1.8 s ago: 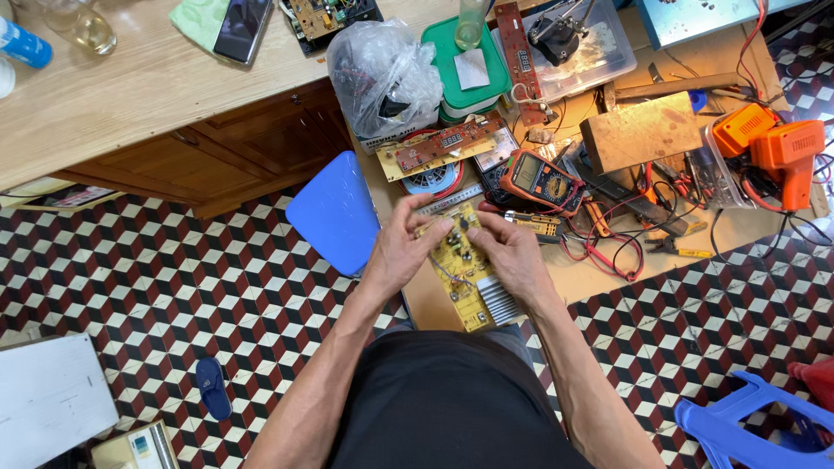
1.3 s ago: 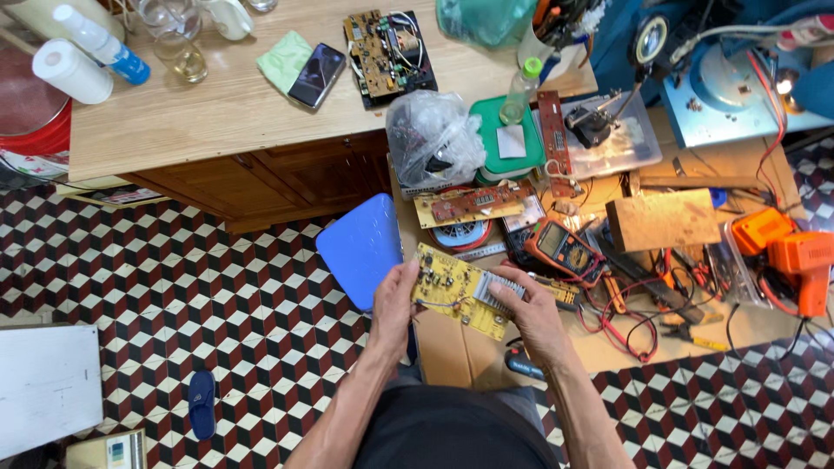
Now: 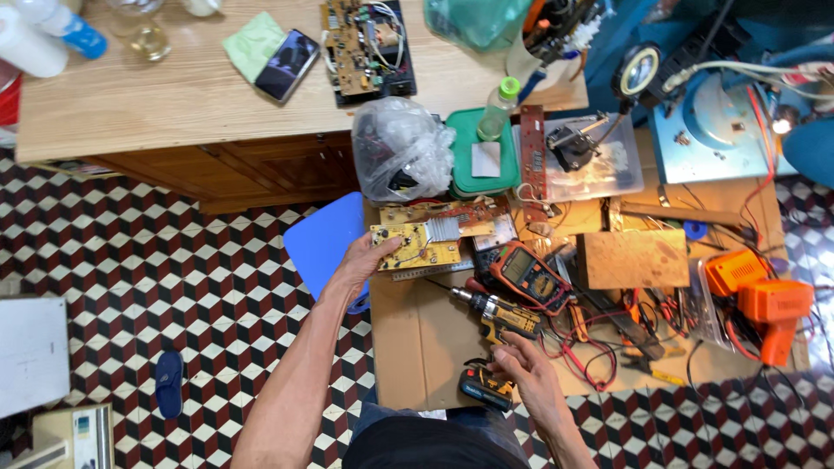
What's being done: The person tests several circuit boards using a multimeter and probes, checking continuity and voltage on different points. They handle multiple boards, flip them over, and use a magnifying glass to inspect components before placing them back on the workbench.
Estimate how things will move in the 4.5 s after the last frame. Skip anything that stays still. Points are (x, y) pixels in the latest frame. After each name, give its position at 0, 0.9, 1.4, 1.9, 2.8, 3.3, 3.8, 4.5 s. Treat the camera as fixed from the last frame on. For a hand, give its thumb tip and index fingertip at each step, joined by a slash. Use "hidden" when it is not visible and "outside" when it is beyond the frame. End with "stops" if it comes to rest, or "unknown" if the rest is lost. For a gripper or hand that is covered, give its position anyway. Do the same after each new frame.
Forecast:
yellow circuit board with heatsink: (417, 244) (435, 287) stops
long red and green display board with ribbon cable: (467, 212) (467, 212) (462, 217) (475, 254) (599, 286) (622, 266) (649, 254) (658, 254)
left hand: (397, 241)/(397, 234) (390, 254)/(376, 248) (421, 243)/(418, 216) (432, 287)/(422, 257) (559, 336)/(549, 298) (603, 314)/(586, 278) (632, 302)/(624, 255) (661, 295)/(653, 266)
right hand: (503, 351)/(502, 335) (501, 365)/(496, 357) (505, 371)/(501, 363) (500, 356)/(494, 345) (636, 296)/(623, 285) (656, 263)/(649, 261) (679, 256)/(668, 248) (683, 253)/(674, 254)

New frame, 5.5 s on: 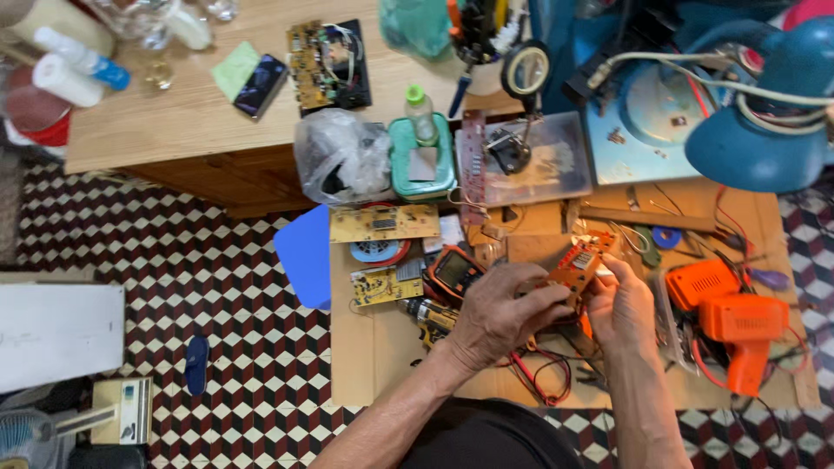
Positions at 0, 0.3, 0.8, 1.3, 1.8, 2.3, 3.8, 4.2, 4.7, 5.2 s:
long red and green display board with ribbon cable: (579, 264) (500, 254) (452, 281) (459, 302) (455, 331) (425, 311) (516, 321) (516, 321) (465, 325) (408, 387)
left hand: (562, 309)/(561, 285) (455, 258)/(452, 248) (352, 275)/(372, 265) (362, 281)/(379, 266) (390, 287)/(402, 279) (389, 262)/(393, 255) (528, 257)/(529, 254) (535, 260)/(534, 257) (467, 262)/(468, 260) (381, 329)/(382, 324)
right hand: (611, 261)/(600, 257) (566, 252)/(551, 255) (519, 273)/(513, 263) (528, 304)/(524, 297) (527, 364)/(516, 362) (484, 355)/(468, 357) (600, 335)/(579, 336) (609, 341)/(588, 339) (654, 331)/(635, 332) (568, 317)/(562, 318)

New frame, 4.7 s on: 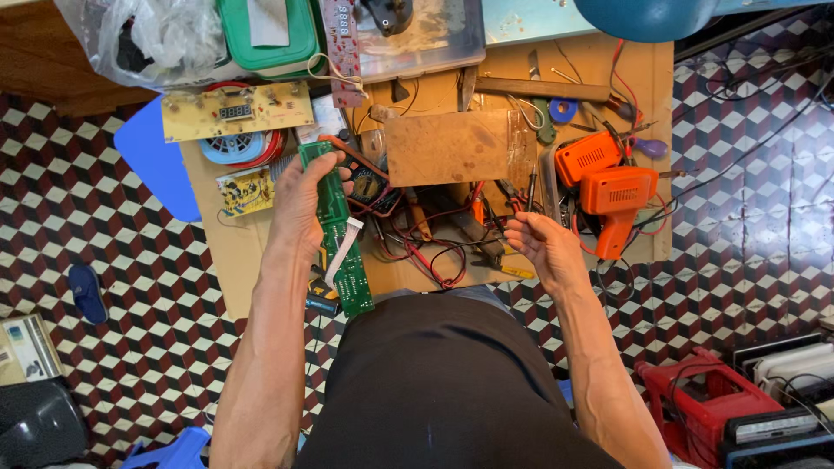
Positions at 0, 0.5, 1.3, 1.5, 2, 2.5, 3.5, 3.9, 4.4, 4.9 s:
long red and green display board with ribbon cable: (336, 229) (283, 300) (326, 314) (326, 313) (328, 319) (337, 330) (312, 350) (324, 326) (336, 329) (337, 330)
black multimeter probe: hidden hidden hidden (536, 186) (535, 190) (558, 220) (711, 157) (649, 118) (610, 94) (545, 118)
red test probe: hidden hidden (509, 180) (527, 205) (519, 205) (553, 232) (735, 182) (705, 38) (663, 77) (541, 148)
left hand: (329, 156)/(333, 154) (239, 244)/(243, 238) (288, 256)/(294, 253) (290, 255)/(296, 251) (291, 263)/(295, 258) (313, 266)/(319, 265) (291, 283)/(307, 279) (300, 261)/(311, 259) (317, 267)/(326, 262) (321, 266)/(332, 262)
right hand: (534, 214)/(518, 215) (458, 206)/(455, 207) (493, 181)/(491, 183) (521, 211)/(516, 215) (503, 203)/(508, 221) (532, 233)/(524, 240) (668, 198)/(644, 201) (659, 66)/(644, 67) (618, 96)/(609, 106) (545, 200)/(548, 192)

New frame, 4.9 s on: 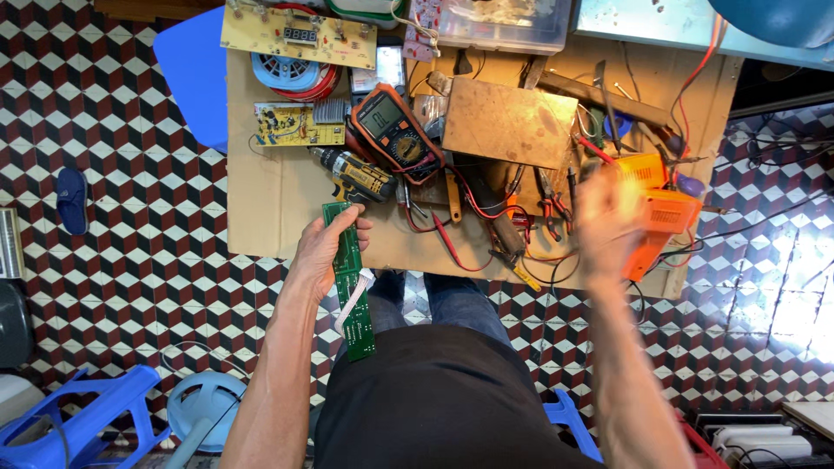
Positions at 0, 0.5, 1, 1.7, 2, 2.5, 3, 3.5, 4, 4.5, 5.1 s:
long red and green display board with ribbon cable: (349, 280) (410, 255) (369, 272) (401, 243) (414, 233) (487, 252) (386, 265) (351, 281) (455, 216) (467, 204) (467, 209)
black multimeter probe: (610, 120) (602, 118) (602, 118) hidden hidden hidden (614, 215) (717, 169) (588, 168) (538, 166) (517, 175)
red multimeter probe: (443, 237) (448, 288) (734, 346) (598, 250) (528, 231) (564, 234) (595, 237) (701, 229) (619, 214) (581, 187) (556, 200)
red test probe: (597, 151) (561, 164) stops
left hand: (351, 209)/(360, 211) (413, 262)/(414, 243) (433, 270)/(434, 265) (427, 255)/(419, 245) (434, 243)/(426, 235) (519, 269)/(517, 249) (418, 292)/(412, 293) (430, 250)/(427, 250) (516, 138)/(503, 155) (503, 137)/(508, 143) (506, 146)/(509, 153)
right hand: (592, 200)/(597, 193) (452, 311)/(455, 303) (715, 355)/(708, 349) (563, 208)/(545, 214) (548, 173)/(523, 166) (550, 212)/(524, 198) (625, 208)/(620, 202) (689, 211)/(674, 189) (603, 204)/(589, 193) (558, 187)/(545, 176) (536, 196)/(525, 186)

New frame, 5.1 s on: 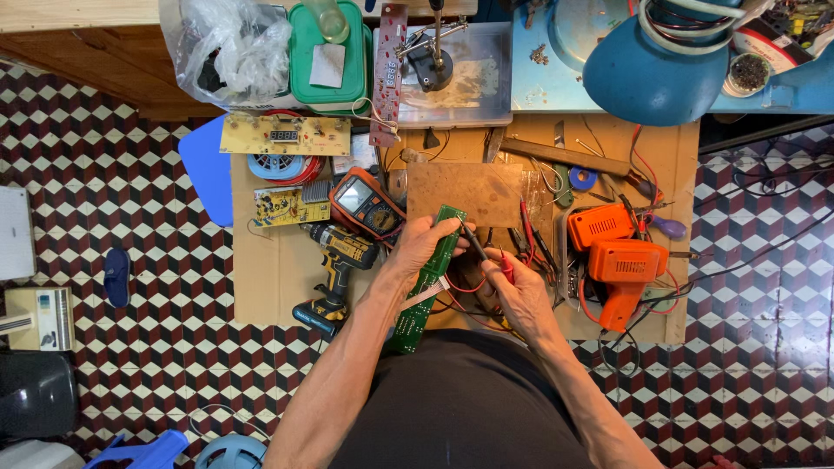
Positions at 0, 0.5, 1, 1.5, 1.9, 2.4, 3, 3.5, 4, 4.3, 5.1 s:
black multimeter probe: (474, 242) (471, 249) (465, 248) (465, 247) (466, 247) (466, 250) (471, 264) (475, 272) stops
red multimeter probe: (506, 266) (500, 271) (492, 270) (492, 268) (492, 268) (493, 268) (524, 249) (491, 241) stops
right hand: (488, 263)/(482, 253) (482, 271)/(476, 259) (476, 269)/(469, 257) (476, 267)/(469, 256) (477, 267)/(469, 258) (477, 270)/(468, 261) (508, 245)/(513, 233) (486, 235)/(473, 225) stops

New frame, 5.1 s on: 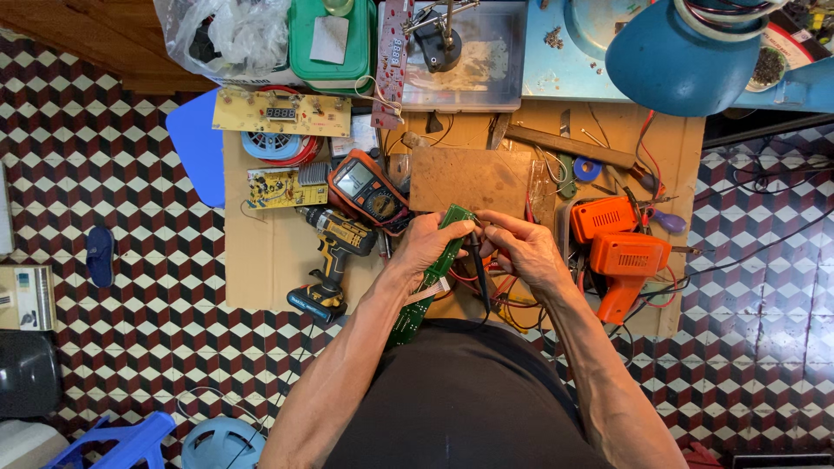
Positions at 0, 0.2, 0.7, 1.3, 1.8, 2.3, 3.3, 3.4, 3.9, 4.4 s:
long red and green display board with ribbon cable: (430, 276) (431, 276) (431, 276) (429, 279) (429, 275) (428, 271) (446, 258) stops
black multimeter probe: (478, 263) (481, 267) (480, 267) (480, 266) (478, 264) (479, 262) (466, 237) (465, 237) (464, 231) (465, 229)
left hand: (470, 222)/(472, 227) (470, 223)/(473, 225) (468, 223)/(472, 227) (469, 224)/(472, 226) (466, 220)/(471, 222) (448, 206)/(456, 217) (451, 215)/(460, 202) stops
right hand: (493, 230)/(482, 216) (493, 231)/(481, 216) (494, 231)/(482, 217) (492, 231)/(482, 218) (495, 226)/(489, 213) (478, 243)/(477, 234) (471, 245)/(466, 224) (471, 245)/(465, 224) (470, 243)/(467, 219) (472, 242)/(468, 218)

